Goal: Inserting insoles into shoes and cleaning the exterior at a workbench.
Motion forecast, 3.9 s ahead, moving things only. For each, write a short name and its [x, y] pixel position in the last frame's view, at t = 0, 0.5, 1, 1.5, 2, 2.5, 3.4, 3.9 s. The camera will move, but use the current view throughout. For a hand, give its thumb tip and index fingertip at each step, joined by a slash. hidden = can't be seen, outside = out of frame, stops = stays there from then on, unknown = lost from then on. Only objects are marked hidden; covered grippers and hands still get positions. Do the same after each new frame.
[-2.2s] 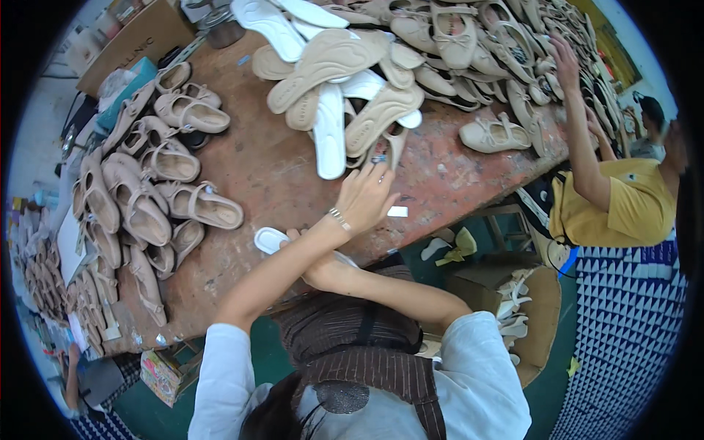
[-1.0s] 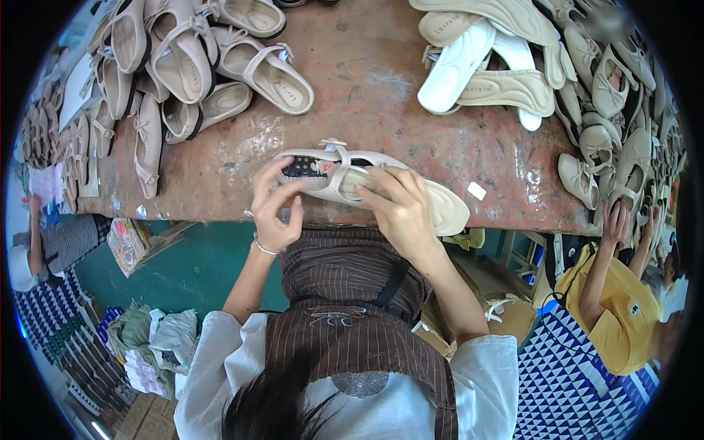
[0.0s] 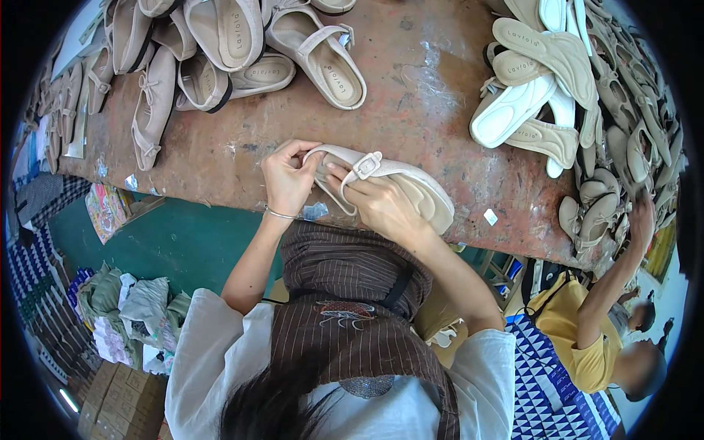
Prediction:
beige flat shoe with bow and strap: [374, 181] [393, 178] [416, 169] [420, 166] [422, 162] [408, 149] [243, 2] outside
beige insole with white underside: [391, 189] [403, 176] [413, 212] [419, 180] hidden hidden hidden hidden
beige flat shoe with bow and strap: hidden hidden hidden hidden hidden hidden [408, 22] outside
left hand: [320, 155]/[318, 149] [330, 182]/[326, 184] [394, 248]/[406, 217] [395, 246]/[402, 215] [390, 244]/[402, 218] [394, 230]/[396, 202] [221, 92]/[193, 40] outside
right hand: [359, 196]/[341, 177] [414, 182]/[415, 168] [401, 234]/[408, 224] [417, 191]/[424, 172] [410, 178]/[422, 158] [399, 155]/[401, 153] [511, 168]/[527, 113] [548, 161]/[553, 132]

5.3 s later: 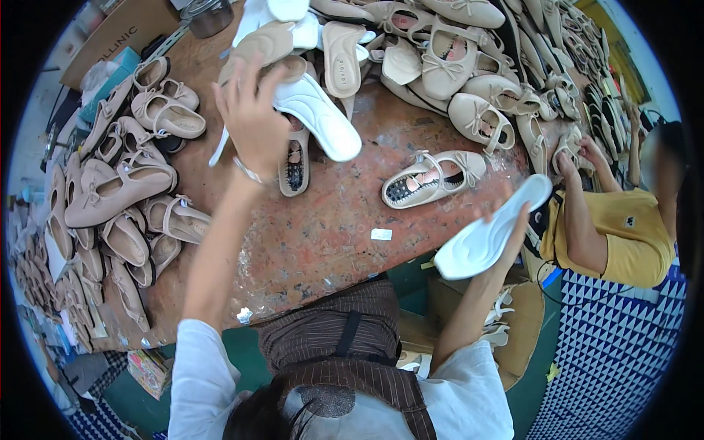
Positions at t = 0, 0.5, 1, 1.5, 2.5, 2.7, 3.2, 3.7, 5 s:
beige flat shoe with bow and strap: [433, 179] [372, 221] [277, 268] [272, 263] [282, 259] [298, 266] [311, 240] [312, 238] hidden
beige insole with white underside: [493, 229] [462, 262] [339, 264] [298, 260] [297, 249] [306, 251] [315, 238] [314, 249] hidden
pile of beige and white insoles: [280, 71] [270, 91] [270, 91] [270, 91] [270, 91] [270, 91] hidden hidden [233, 76]
left hand: [272, 111]/[284, 84] [328, 238]/[336, 229] [254, 282]/[234, 266] [257, 270]/[241, 259] [259, 282]/[257, 285] [307, 304]/[298, 310] [328, 309]/[320, 283] [335, 309]/[326, 280] [218, 150]/[205, 92]
right hand: [525, 204]/[503, 183] [486, 247]/[466, 224] [312, 276]/[298, 266] [278, 274]/[269, 266] [306, 249]/[295, 234] [310, 220]/[316, 200] [316, 247]/[303, 225] [310, 269]/[311, 241] [288, 149]/[282, 136]

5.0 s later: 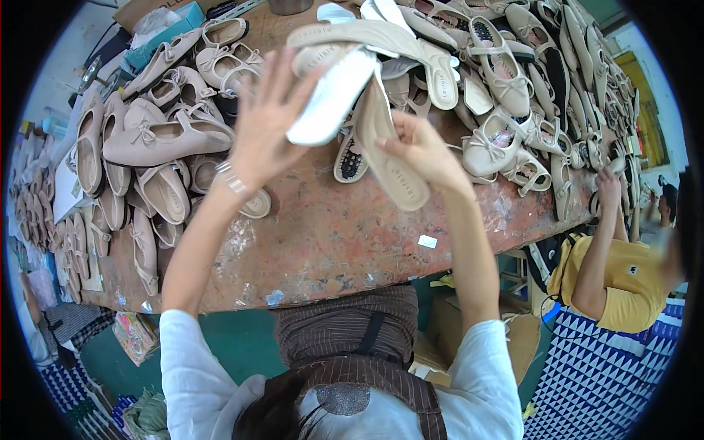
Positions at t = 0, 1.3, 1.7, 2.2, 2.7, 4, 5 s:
beige flat shoe with bow and strap: [352, 152] [352, 152] [352, 152] [352, 152] [352, 152] [321, 257] [320, 260]
beige insole with white underside: [387, 148] [342, 187] [326, 207] [406, 220] [485, 235] [347, 258] [351, 258]
beige insole with white underside: hidden hidden [302, 160] [326, 212] [243, 108] [259, 144] [259, 144]
pile of beige and white insoles: [347, 60] [346, 61] [341, 48] stops
left hand: [302, 126]/[315, 66] [355, 105]/[344, 82] [331, 93]/[308, 63] [312, 200]/[321, 190] [314, 110]/[312, 88] [292, 245]/[282, 242] [285, 247]/[284, 244]
right hand: [376, 144]/[369, 130] [355, 241]/[356, 214] [362, 246]/[353, 223] [419, 229]/[408, 212] [497, 252]/[508, 222] [336, 268]/[327, 260] [325, 281]/[307, 262]

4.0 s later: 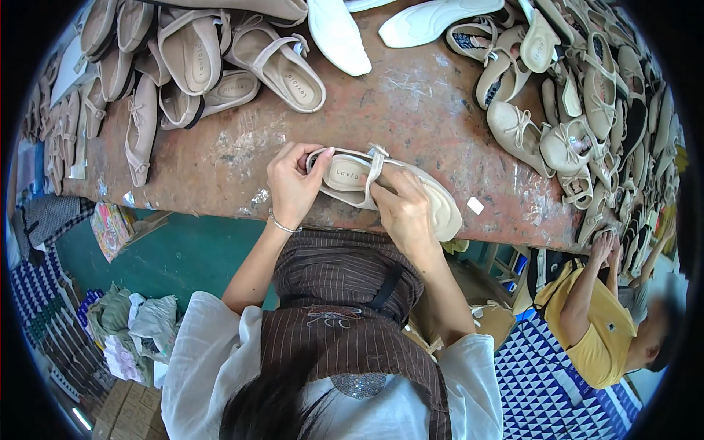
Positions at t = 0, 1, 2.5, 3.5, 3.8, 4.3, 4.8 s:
beige flat shoe with bow and strap: [372, 181] [370, 186] [409, 150] [413, 148] [412, 151] [419, 146] [436, 119]
beige insole with white underside: [394, 191] [395, 193] [409, 164] hidden hidden hidden hidden
left hand: [331, 156]/[319, 149] [318, 156]/[318, 151] [391, 231]/[402, 205] [387, 236]/[397, 214] [384, 236]/[398, 210] [431, 219]/[428, 163] [450, 164]/[447, 122]
right hand: [376, 198]/[370, 186] [356, 208]/[342, 180] [426, 182]/[421, 152] [417, 158]/[421, 142] [415, 158]/[422, 141] [545, 171]/[559, 128] [544, 152]/[552, 132]

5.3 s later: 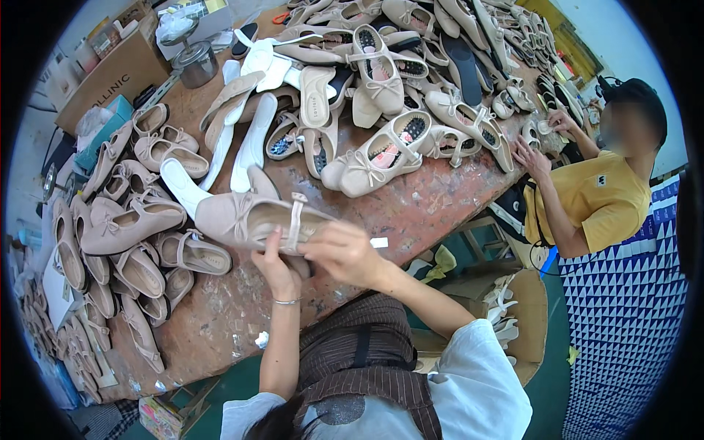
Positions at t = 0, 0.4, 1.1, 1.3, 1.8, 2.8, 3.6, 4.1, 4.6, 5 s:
beige flat shoe with bow and strap: [269, 203] [207, 247] [49, 314] [25, 236] hidden hidden hidden hidden hidden hidden
beige insole with white underside: [185, 189] [185, 189] [185, 189] [196, 197] [285, 221] [349, 265] [279, 277] [283, 274] [286, 254] [298, 274]
beige flat shoe with bow and strap: [269, 224] [216, 291] [67, 331] [32, 243] hidden hidden hidden hidden hidden hidden
beige flat shoe with bow and strap: [339, 174] [349, 176] [83, 327] [32, 237] hidden hidden hidden hidden hidden hidden
beige flat shoe with bow and strap: [387, 152] [387, 152] [387, 152] [387, 152] [387, 152] [286, 278] [263, 278] [267, 277] [277, 264] [291, 245]
left hand: [270, 226]/[271, 222] [213, 288]/[206, 280] [62, 334]/[49, 327] [24, 228]/[21, 233] [47, 220]/[43, 217] [251, 297]/[249, 291] [259, 288]/[240, 280] [250, 284]/[246, 282] [275, 300]/[272, 304] [343, 313]/[328, 288]
right hand: [313, 254]/[309, 250] [378, 183]/[387, 171] [216, 260]/[203, 261] [210, 209]/[216, 191] [288, 235]/[279, 213] [356, 271]/[343, 253] [283, 284]/[274, 281] [292, 295]/[264, 291] [303, 238]/[299, 222] [315, 284]/[304, 273]

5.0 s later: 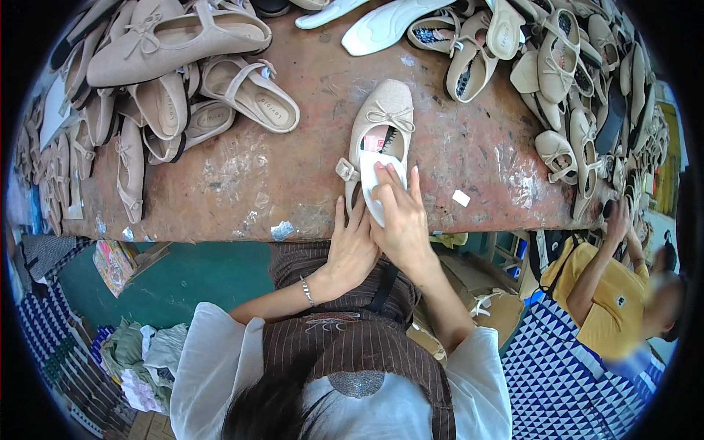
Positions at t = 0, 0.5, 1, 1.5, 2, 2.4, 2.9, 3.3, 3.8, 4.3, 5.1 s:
beige insole with white underside: [382, 185] [382, 148] hidden hidden hidden hidden hidden hidden hidden hidden hidden
beige flat shoe with bow and strap: [380, 143] [382, 139] [379, 138] [380, 134] [344, 66] hidden hidden hidden hidden hidden hidden
beige flat shoe with bow and strap: [471, 59] [471, 59] [471, 59] [471, 59] [471, 59] [471, 59] [447, 82] [330, 176] [330, 173] [329, 172] [349, 167]
beige insole with white underside: [391, 24] [391, 24] [391, 24] [391, 24] [391, 24] [396, 29] [491, 229] [424, 193] [356, 178] [345, 176] [358, 161]
left hand: [380, 242]/[382, 209] [377, 237]/[377, 209] [379, 235]/[376, 210] [379, 239]/[380, 200] [301, 161]/[297, 138] [166, 23]/[158, 10] [406, 75]/[418, 59] [272, 175]/[256, 159] [313, 189]/[264, 158] [299, 177]/[272, 159] [291, 182]/[290, 185]
right hand: [380, 200]/[378, 183] [373, 165]/[375, 136] [377, 153]/[373, 128] [378, 139]/[383, 135] [422, 44]/[424, 44] [404, 27]/[410, 23] [524, 215]/[501, 183] [422, 207]/[422, 182] [338, 188]/[329, 176] [321, 183]/[313, 175] [370, 170]/[363, 152]

